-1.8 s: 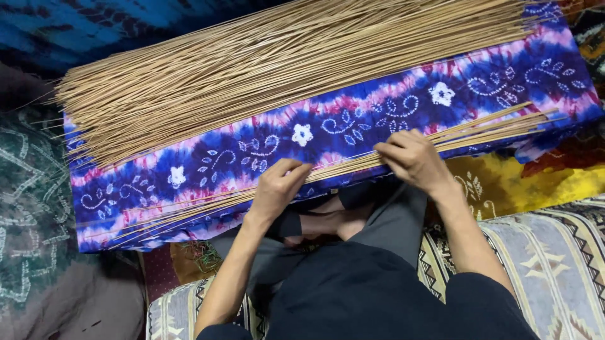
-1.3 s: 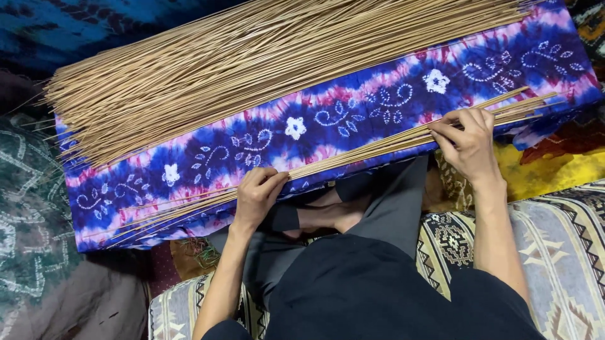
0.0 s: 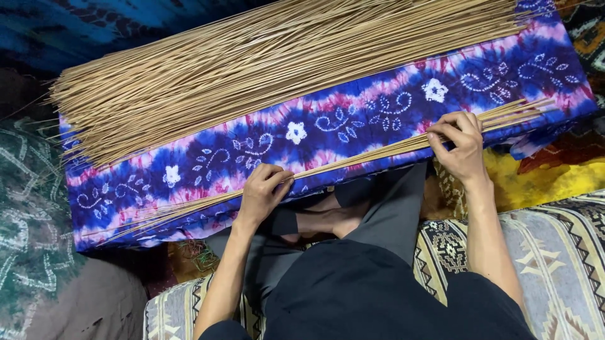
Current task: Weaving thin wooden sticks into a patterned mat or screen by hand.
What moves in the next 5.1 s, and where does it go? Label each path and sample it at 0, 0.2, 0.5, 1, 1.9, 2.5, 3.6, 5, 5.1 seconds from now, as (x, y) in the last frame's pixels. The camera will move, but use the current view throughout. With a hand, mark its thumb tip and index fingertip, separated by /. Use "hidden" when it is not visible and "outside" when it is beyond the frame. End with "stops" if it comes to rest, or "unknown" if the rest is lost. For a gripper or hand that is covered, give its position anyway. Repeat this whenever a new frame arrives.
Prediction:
thin wooden stick: hidden hidden hidden hidden (196, 145) (172, 149) (178, 157) (182, 147) (188, 144)
left hand: (292, 178)/(292, 176) (299, 166)/(298, 163) (329, 103)/(330, 97) (337, 91)/(342, 78) (279, 121)/(280, 115) (307, 105)/(309, 102) (307, 109)/(310, 107) (299, 110)/(301, 109) (295, 111)/(297, 110)
right hand: (429, 132)/(429, 132) (422, 101)/(422, 101) (387, 66)/(383, 54) (369, 71)/(367, 71) (331, 95)/(332, 94) (314, 104)/(311, 100) (317, 106)/(315, 104) (312, 108)/(309, 105) (316, 105)/(313, 102)

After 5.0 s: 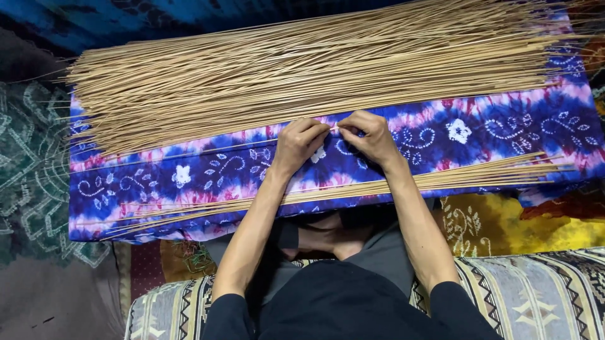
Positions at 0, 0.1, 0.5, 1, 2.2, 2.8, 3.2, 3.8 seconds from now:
thin wooden stick: (203, 151) (209, 149) (215, 148) (223, 145) (243, 142) (256, 140) (263, 140) (275, 138)

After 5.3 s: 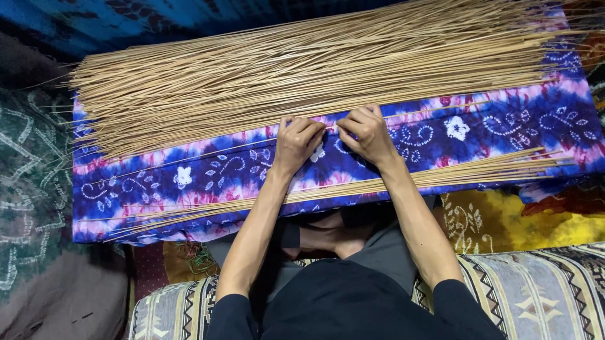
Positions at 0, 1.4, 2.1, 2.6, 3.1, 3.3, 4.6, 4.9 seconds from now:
thin wooden stick: (291, 135) (319, 131) (325, 131) (336, 128) (343, 127) (349, 125) (364, 127) (358, 121)

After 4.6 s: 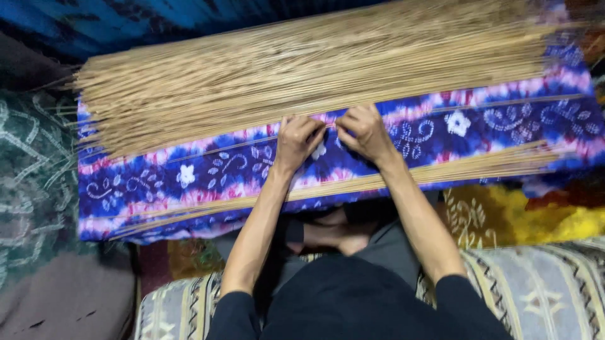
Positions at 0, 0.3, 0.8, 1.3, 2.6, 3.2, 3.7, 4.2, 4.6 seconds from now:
thin wooden stick: (364, 123) (358, 117) (360, 121) (368, 120) (379, 117) (387, 114) (390, 115) (395, 113) (400, 113)

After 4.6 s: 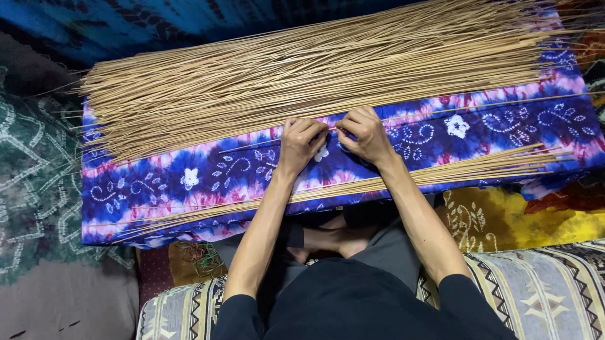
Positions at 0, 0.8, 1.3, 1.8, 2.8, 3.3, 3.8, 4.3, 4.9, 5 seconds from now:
thin wooden stick: (403, 117) (416, 115) (423, 115) (428, 119) (446, 118) (443, 122) (440, 124) (443, 123) (442, 124) (434, 124)
left hand: (325, 132)/(327, 130) (327, 132)/(328, 130) (320, 135)/(321, 132) (305, 138)/(307, 135) (295, 144)/(296, 142) (282, 151)/(283, 148) (277, 153)/(279, 150) (291, 150)/(292, 148) (292, 149)/(294, 146) (299, 148)/(301, 145)
right hand: (337, 127)/(340, 129) (334, 130)/(338, 131) (335, 130)/(340, 132) (320, 136)/(325, 136) (306, 141)/(315, 143) (297, 147)/(302, 148) (286, 150)/(290, 151) (301, 146)/(305, 147) (311, 144)/(315, 146) (308, 144)/(312, 145)

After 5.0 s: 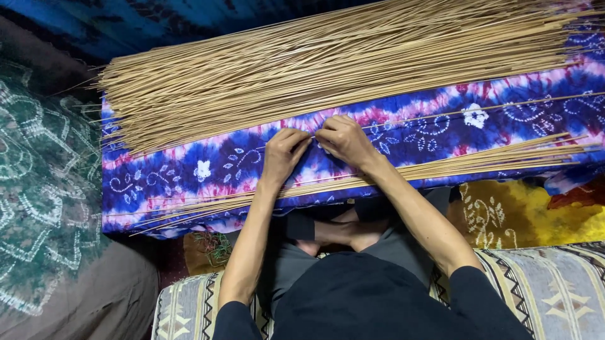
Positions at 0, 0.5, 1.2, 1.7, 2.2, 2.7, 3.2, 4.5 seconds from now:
thin wooden stick: (449, 113) (438, 114) (430, 119) (423, 113) (413, 120) (404, 120) (393, 121) (374, 122)
left hand: (309, 140)/(311, 137) (315, 139)/(318, 136) (314, 141)/(317, 137) (317, 139)/(319, 135) (322, 136)/(324, 134) stops
right hand: (318, 136)/(322, 138) (323, 135)/(326, 136) (323, 137)/(327, 137) (332, 134)/(334, 133) (329, 135)/(330, 135) (334, 132)/(336, 132) (330, 132)/(331, 133) (334, 132)/(336, 132)

